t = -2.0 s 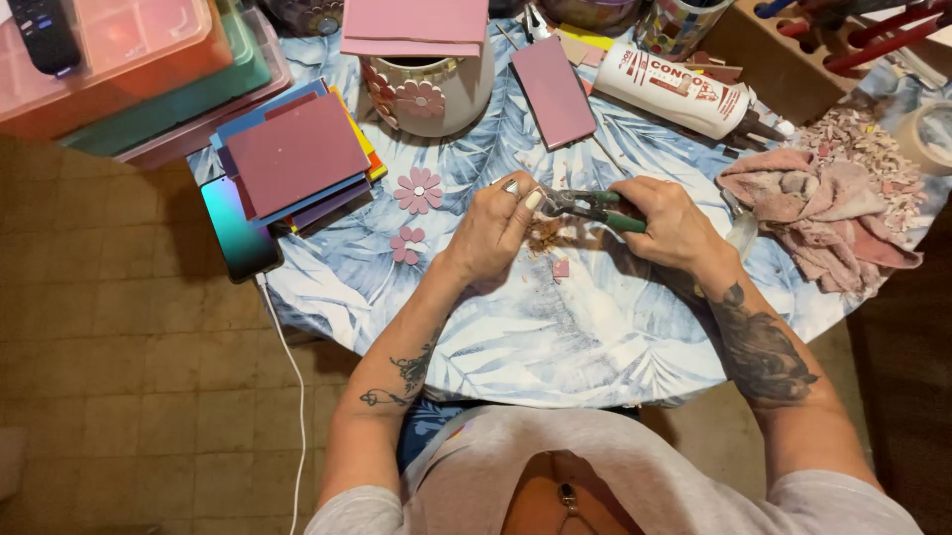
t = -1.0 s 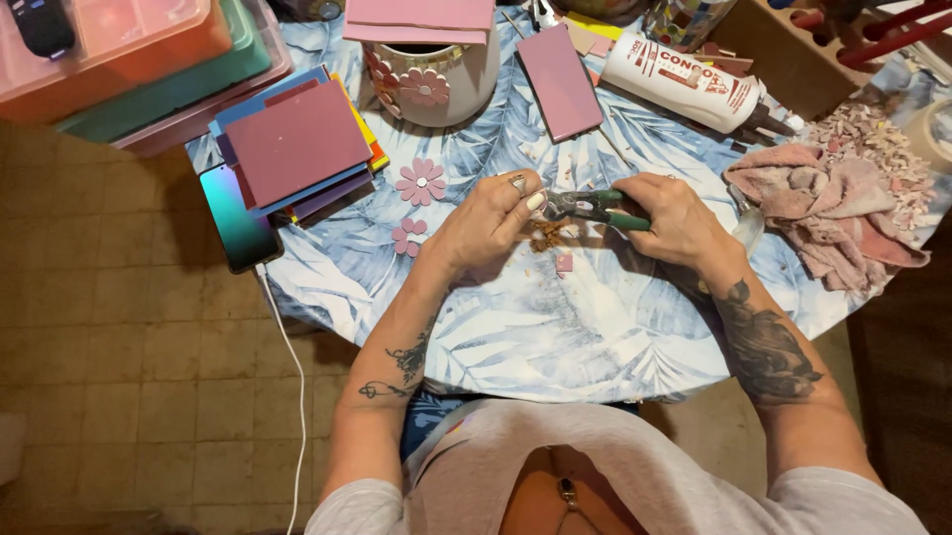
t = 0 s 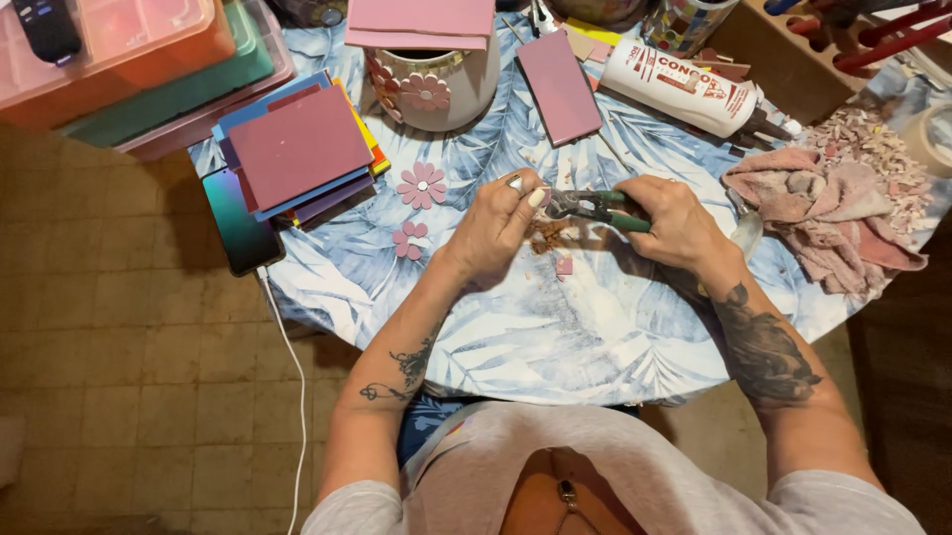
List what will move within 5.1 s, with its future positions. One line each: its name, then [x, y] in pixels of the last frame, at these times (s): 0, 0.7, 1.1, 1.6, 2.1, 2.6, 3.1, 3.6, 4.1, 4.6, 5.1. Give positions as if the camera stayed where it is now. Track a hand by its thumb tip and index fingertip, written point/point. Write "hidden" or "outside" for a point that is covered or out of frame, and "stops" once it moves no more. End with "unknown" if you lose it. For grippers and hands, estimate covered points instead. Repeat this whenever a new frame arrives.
right hand: [612, 214]/[612, 195] [619, 217]/[616, 201] [613, 216]/[618, 196] [616, 219]/[616, 201] [618, 217]/[629, 211] [616, 220]/[613, 190] [616, 216]/[616, 195] [618, 218]/[627, 210] [618, 220]/[618, 200] [618, 220]/[616, 191] [614, 211]/[632, 213]

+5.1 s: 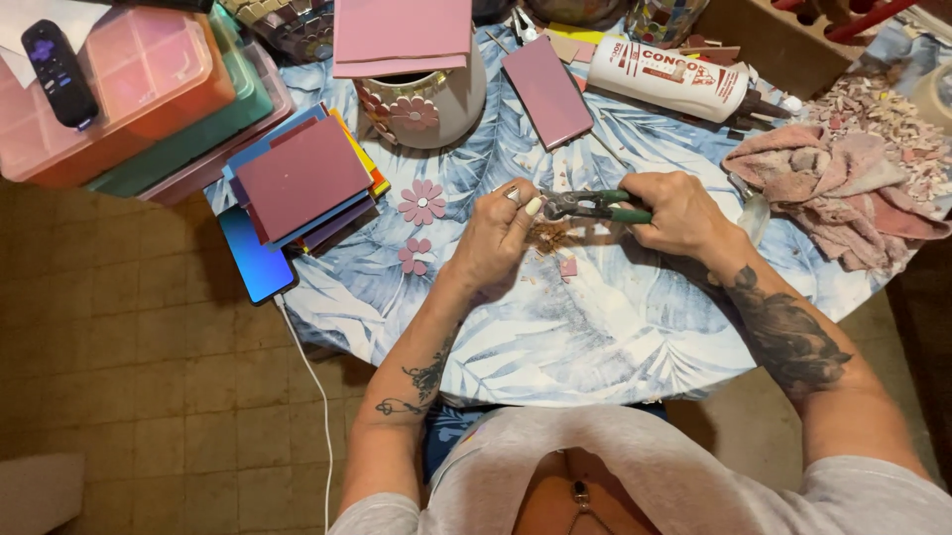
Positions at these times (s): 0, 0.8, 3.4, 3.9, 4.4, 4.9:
green-handled tile nippers: [586, 204] [580, 204] [867, 169] [708, 151] [674, 161] [659, 167]
right hand: [611, 209]/[630, 209] [611, 217]/[610, 203] [800, 179]/[763, 154] [673, 185]/[656, 172] [650, 197]/[636, 177] [634, 186]/[627, 181]

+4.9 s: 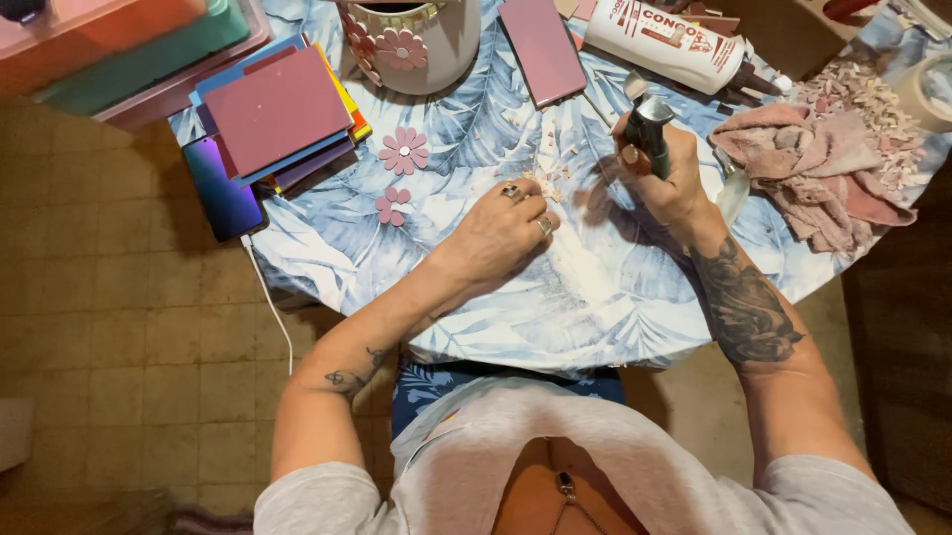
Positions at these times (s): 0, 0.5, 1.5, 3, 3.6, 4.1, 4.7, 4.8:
green-handled tile nippers: [646, 126] [593, 117] [583, 144] [584, 147] [586, 149] [583, 150] stops
small square pink tile piece: hidden [509, 103] [523, 112] [521, 109] [527, 112] [526, 117] stops
left hand: [556, 231]/[544, 228] [517, 118]/[515, 84] [522, 128]/[523, 113] [523, 127]/[529, 107] [525, 131]/[526, 112] [522, 135]/[529, 123] stops
right hand: [619, 144]/[612, 140] [611, 151]/[613, 113] [614, 176]/[610, 136] [604, 162]/[606, 132] [611, 162]/[617, 145] [607, 164]/[607, 135] [611, 165]/[610, 145] [611, 165]/[611, 149]

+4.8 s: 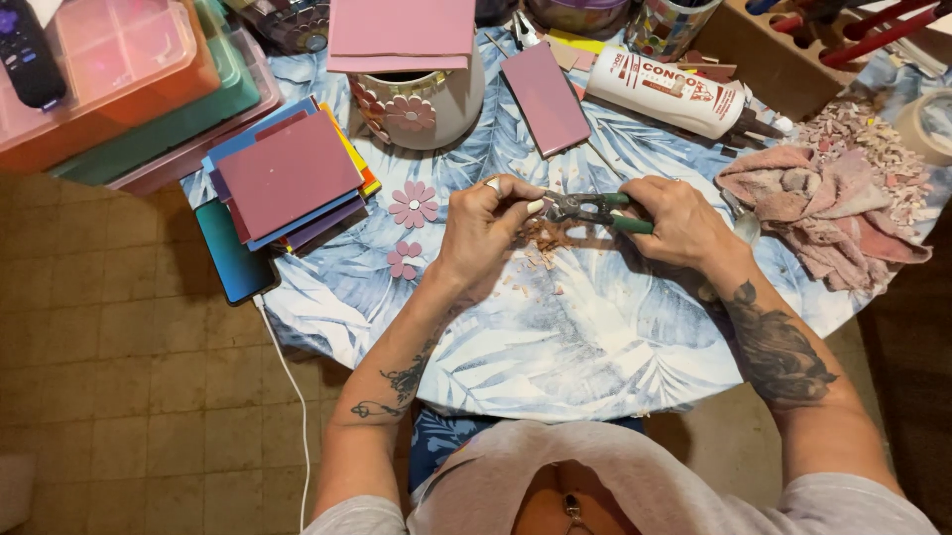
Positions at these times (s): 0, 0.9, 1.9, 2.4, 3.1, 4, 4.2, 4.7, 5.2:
left hand: [536, 206]/[543, 193] [533, 203]/[543, 192] [537, 206]/[545, 187] [538, 207]/[546, 191] [532, 204]/[546, 189] [528, 194]/[536, 215] stops

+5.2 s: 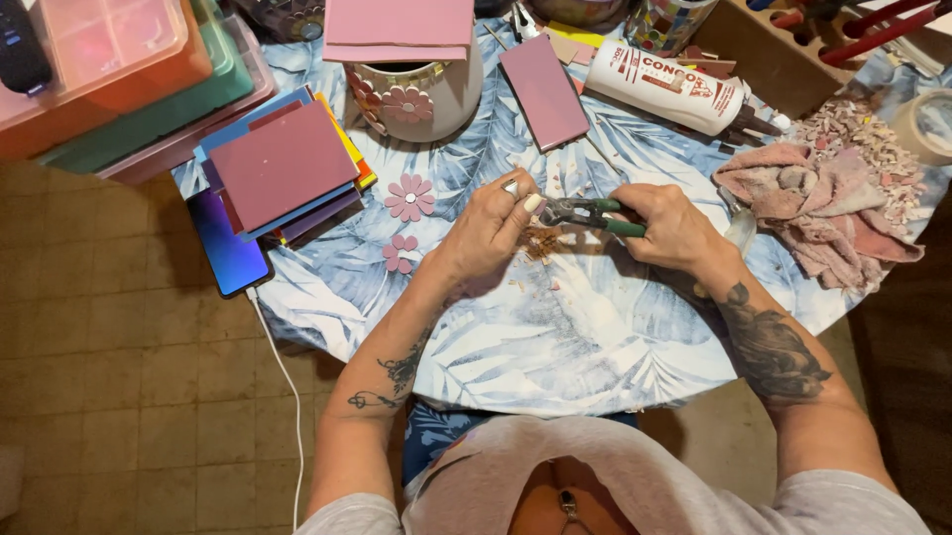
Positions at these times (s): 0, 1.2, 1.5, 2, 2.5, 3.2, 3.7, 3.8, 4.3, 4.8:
right hand: [611, 220]/[604, 207] [614, 221]/[613, 204] [614, 217]/[623, 214] [611, 228]/[604, 200] [615, 219]/[612, 201] [615, 219]/[613, 205] [612, 221]/[607, 194] [613, 221]/[608, 197] [613, 218]/[615, 211] [608, 224]/[604, 200]

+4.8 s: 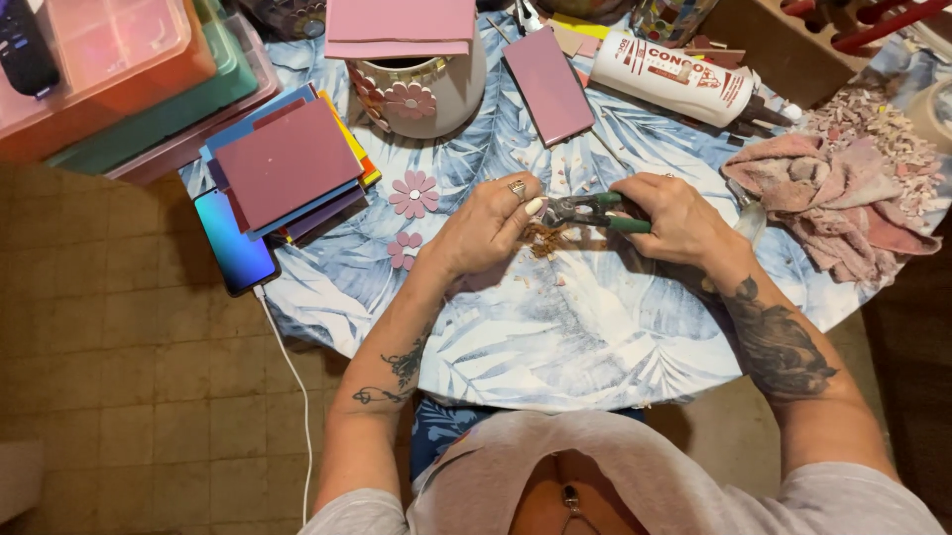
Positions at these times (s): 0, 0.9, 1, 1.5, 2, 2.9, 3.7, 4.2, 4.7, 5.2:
right hand: [613, 219]/[609, 195] [612, 224]/[609, 200] [614, 223]/[609, 203] [617, 215]/[619, 203] [613, 212]/[614, 196] [614, 213]/[614, 192] [615, 218]/[619, 196] [617, 220]/[622, 207] [618, 223]/[614, 197] [610, 220]/[620, 214]

